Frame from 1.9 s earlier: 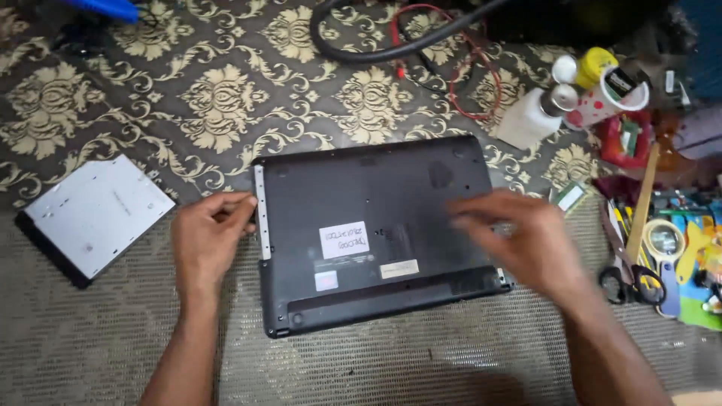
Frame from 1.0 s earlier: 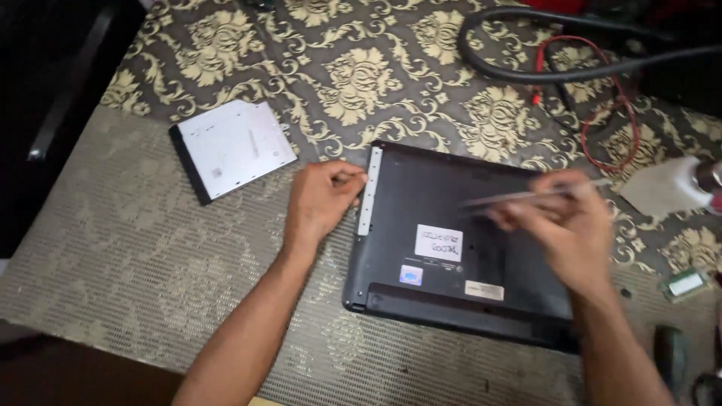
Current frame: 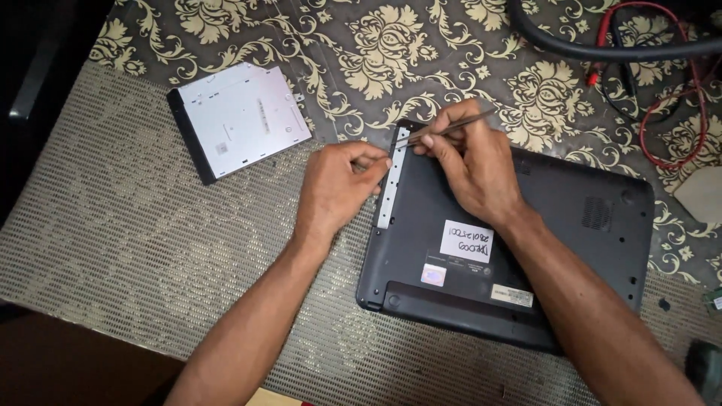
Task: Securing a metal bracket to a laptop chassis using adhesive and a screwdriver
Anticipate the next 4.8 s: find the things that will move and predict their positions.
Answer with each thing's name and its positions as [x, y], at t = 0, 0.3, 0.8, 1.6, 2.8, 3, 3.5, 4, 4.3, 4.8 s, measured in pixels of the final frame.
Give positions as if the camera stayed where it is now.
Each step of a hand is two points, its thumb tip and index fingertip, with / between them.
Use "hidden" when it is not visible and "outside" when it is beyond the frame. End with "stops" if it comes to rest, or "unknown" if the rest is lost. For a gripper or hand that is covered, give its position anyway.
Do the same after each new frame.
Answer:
metal tweezers: [447, 129] [448, 126] [451, 127] [449, 124] [644, 344] stops
small white glue bottle: hidden hidden hidden hidden hidden hidden hidden outside [533, 308] [513, 324]
green glue bottle cap: hidden hidden hidden hidden hidden hidden hidden hidden [559, 292] [367, 198]
left hand: [386, 165]/[387, 158] [387, 165]/[386, 157] [387, 164]/[387, 156] [386, 165]/[387, 157] [385, 168]/[387, 163] [386, 168]/[387, 162] [387, 168]/[388, 162] [386, 168]/[385, 153] [484, 248]/[496, 216] [378, 216]/[378, 194]

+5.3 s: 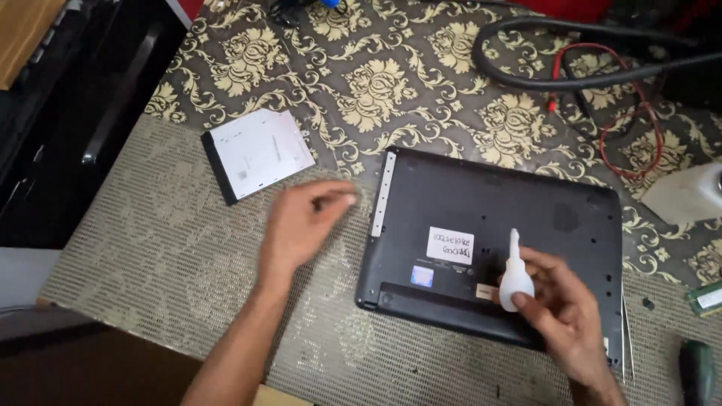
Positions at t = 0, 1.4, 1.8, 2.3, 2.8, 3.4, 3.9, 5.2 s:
small white glue bottle: [516, 282] [434, 147] [428, 148] [425, 145] [426, 143] [476, 178] [427, 191] [429, 186]
left hand: [351, 204]/[354, 189] [375, 196]/[374, 190] [374, 197]/[374, 190] [375, 196]/[375, 189] [375, 198]/[375, 190] [377, 199]/[376, 191] [373, 212]/[377, 192] [374, 219]/[378, 192]
right hand: [513, 298]/[513, 261] [421, 147]/[426, 132] [411, 151]/[414, 133] [408, 149]/[408, 131] [412, 147]/[414, 131] [475, 174]/[468, 165] [418, 199]/[412, 188] [421, 188]/[415, 180]

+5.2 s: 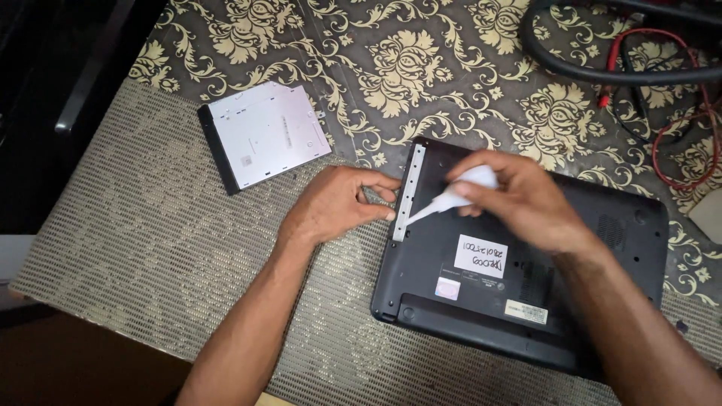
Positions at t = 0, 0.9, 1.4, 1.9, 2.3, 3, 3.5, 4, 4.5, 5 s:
small white glue bottle: [466, 188] [544, 193] [648, 280] outside outside [538, 388] [576, 362] outside outside outside
green glue bottle cap: hidden hidden [341, 211] [377, 214] [509, 316] [595, 398] [617, 346] outside outside outside
silver optical drive with black bezel: [264, 135] [264, 135] [264, 135] [264, 135] [264, 135] [264, 135] [264, 135] [278, 131] stops
left hand: [395, 219]/[401, 187] [402, 197]/[399, 188] [308, 190]/[308, 184] [372, 227]/[380, 195] [492, 318]/[501, 296] [576, 383]/[585, 357] [545, 398]/[566, 290] [299, 191]/[263, 100] [293, 186]/[262, 85] [310, 215]/[264, 64]
right hand: [457, 191]/[449, 180] [533, 205]/[524, 162] unknown

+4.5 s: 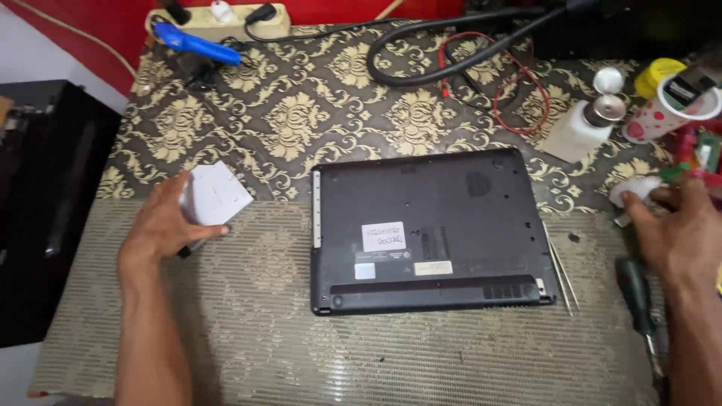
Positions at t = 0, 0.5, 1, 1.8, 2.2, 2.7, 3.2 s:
silver optical drive with black bezel: [210, 197] [194, 197] [416, 318] [269, 226] [274, 216] [309, 208] [314, 209]
left hand: [225, 235]/[184, 171] [229, 248]/[163, 157] [405, 375]/[389, 263] [227, 253]/[209, 224] [233, 235]/[224, 206] [306, 223]/[293, 193] [312, 234]/[300, 209]
right hand: [625, 194]/[662, 188] [633, 223]/[627, 213] [453, 304]/[439, 272] [558, 246]/[550, 226] [571, 242]/[564, 227] [554, 245]/[553, 227] [537, 248]/[550, 212]

